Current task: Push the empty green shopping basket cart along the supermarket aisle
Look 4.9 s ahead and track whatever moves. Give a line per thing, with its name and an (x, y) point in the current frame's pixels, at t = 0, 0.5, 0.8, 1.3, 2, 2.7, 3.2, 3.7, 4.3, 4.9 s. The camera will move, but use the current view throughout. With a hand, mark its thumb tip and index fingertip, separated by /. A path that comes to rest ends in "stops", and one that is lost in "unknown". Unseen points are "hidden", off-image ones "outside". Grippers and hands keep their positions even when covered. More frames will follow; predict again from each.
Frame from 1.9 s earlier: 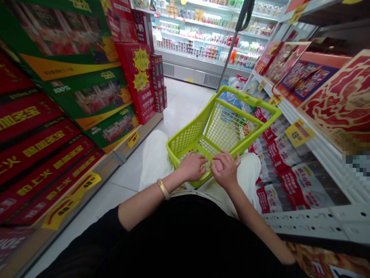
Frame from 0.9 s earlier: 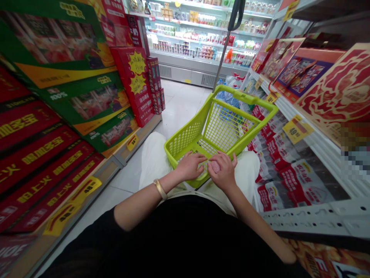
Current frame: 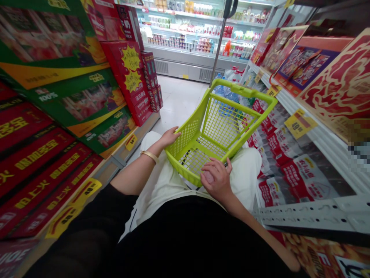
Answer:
lime green shopping cart: (214, 134) (207, 130) (199, 130) (191, 127) (191, 127) stops
small pink cloth: (208, 178) (219, 172) (215, 167) (204, 166) (224, 159) (225, 161) (206, 167) (229, 159) (227, 161) (210, 169)
left hand: (181, 134)/(180, 128) (179, 136)/(177, 130) (175, 139)/(170, 131) unknown
right hand: (203, 172)/(202, 171) (214, 167)/(214, 166) (211, 163)/(210, 162) (200, 162)/(200, 161) (220, 155)/(219, 154) (221, 157)/(220, 156) (202, 164)/(202, 162) (225, 156)/(224, 155) (223, 157)/(223, 157) (206, 165)/(205, 164)

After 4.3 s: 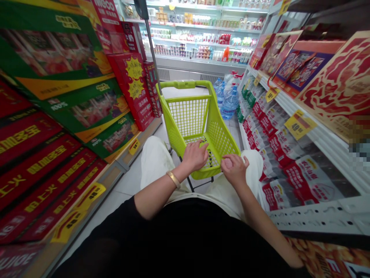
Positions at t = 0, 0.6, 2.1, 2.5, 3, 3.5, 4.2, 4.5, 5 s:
small pink cloth: (227, 163) (211, 171) (210, 164) (226, 159) (218, 163) (231, 158) (217, 170) (221, 169) (227, 163)
left hand: (206, 151)/(207, 144) (205, 151)/(207, 143) (201, 149)/(202, 141) (200, 148)/(202, 141) (199, 149)/(201, 141) (202, 150)/(204, 143) (203, 141)/(205, 132) (187, 127)/(189, 124) (186, 128)/(186, 127)
right hand: (223, 160)/(223, 159) (207, 168)/(206, 166) (206, 163)/(206, 161) (224, 157)/(221, 155) (214, 160)/(213, 158) (228, 155)/(227, 153) (213, 167)/(211, 166) (218, 167)/(215, 165) (224, 160)/(221, 158)

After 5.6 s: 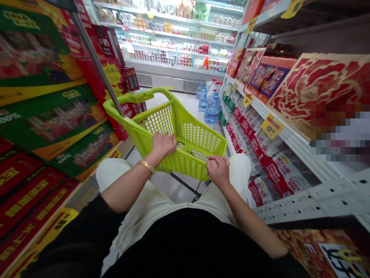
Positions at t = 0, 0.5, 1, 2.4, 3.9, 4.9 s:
lime green shopping cart: (171, 139) (166, 141) (163, 143) (157, 146) (153, 148) (162, 147)
small pink cloth: (213, 164) (221, 155) (226, 149) (191, 156) (159, 165) (187, 157)
left hand: (174, 138)/(173, 138) (188, 147)/(187, 141) (178, 154)/(176, 142) (179, 166)/(176, 159) (112, 161)/(119, 148) (163, 181)/(167, 153)
right hand: (209, 162)/(207, 160) (218, 152)/(216, 150) (222, 147)/(220, 146) (185, 154)/(184, 153) (149, 167)/(148, 164) (181, 154)/(177, 153)

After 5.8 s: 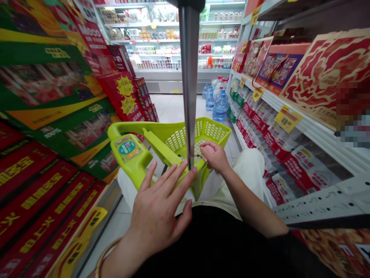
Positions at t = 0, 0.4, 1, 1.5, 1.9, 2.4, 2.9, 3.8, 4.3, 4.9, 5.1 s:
lime green shopping cart: (172, 151) (175, 148) (180, 147) stops
small pink cloth: (208, 150) (203, 156) (207, 153) (205, 156) (214, 148) (205, 156) (215, 148) (212, 150) (214, 147) (205, 153) (212, 148)
left hand: (185, 198)/(197, 171) (184, 196)/(197, 168) (182, 191)/(195, 164) (183, 190)/(197, 163) (182, 190)/(194, 164) (182, 189)/(194, 163) (182, 189)/(194, 162) (181, 188)/(194, 162) stops
right hand: (199, 150)/(198, 149) (191, 159)/(191, 151) (197, 154)/(198, 148) (195, 157)/(195, 149) (205, 148)/(206, 144) (194, 158)/(194, 151) (207, 147)/(208, 144) (204, 149)/(204, 146) (207, 146)/(207, 144) (197, 152)/(197, 149) (205, 147)/(205, 144)

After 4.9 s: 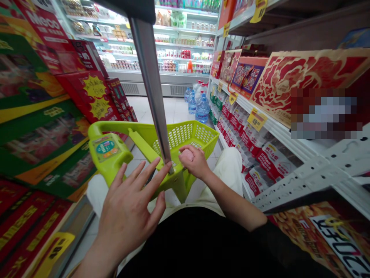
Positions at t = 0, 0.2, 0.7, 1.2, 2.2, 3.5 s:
small pink cloth: (187, 155) (194, 150) (188, 154) (187, 157) (194, 152) (189, 169)
left hand: (160, 192)/(172, 164) (160, 191)/(172, 165) (160, 191)/(172, 176) (156, 189)/(171, 175) (157, 188)/(169, 175) (159, 185)/(163, 165)
right hand: (179, 156)/(179, 152) (187, 149)/(187, 147) (180, 155)/(180, 151) (179, 158)/(179, 152) (186, 152)/(186, 149) (183, 173)/(191, 155)

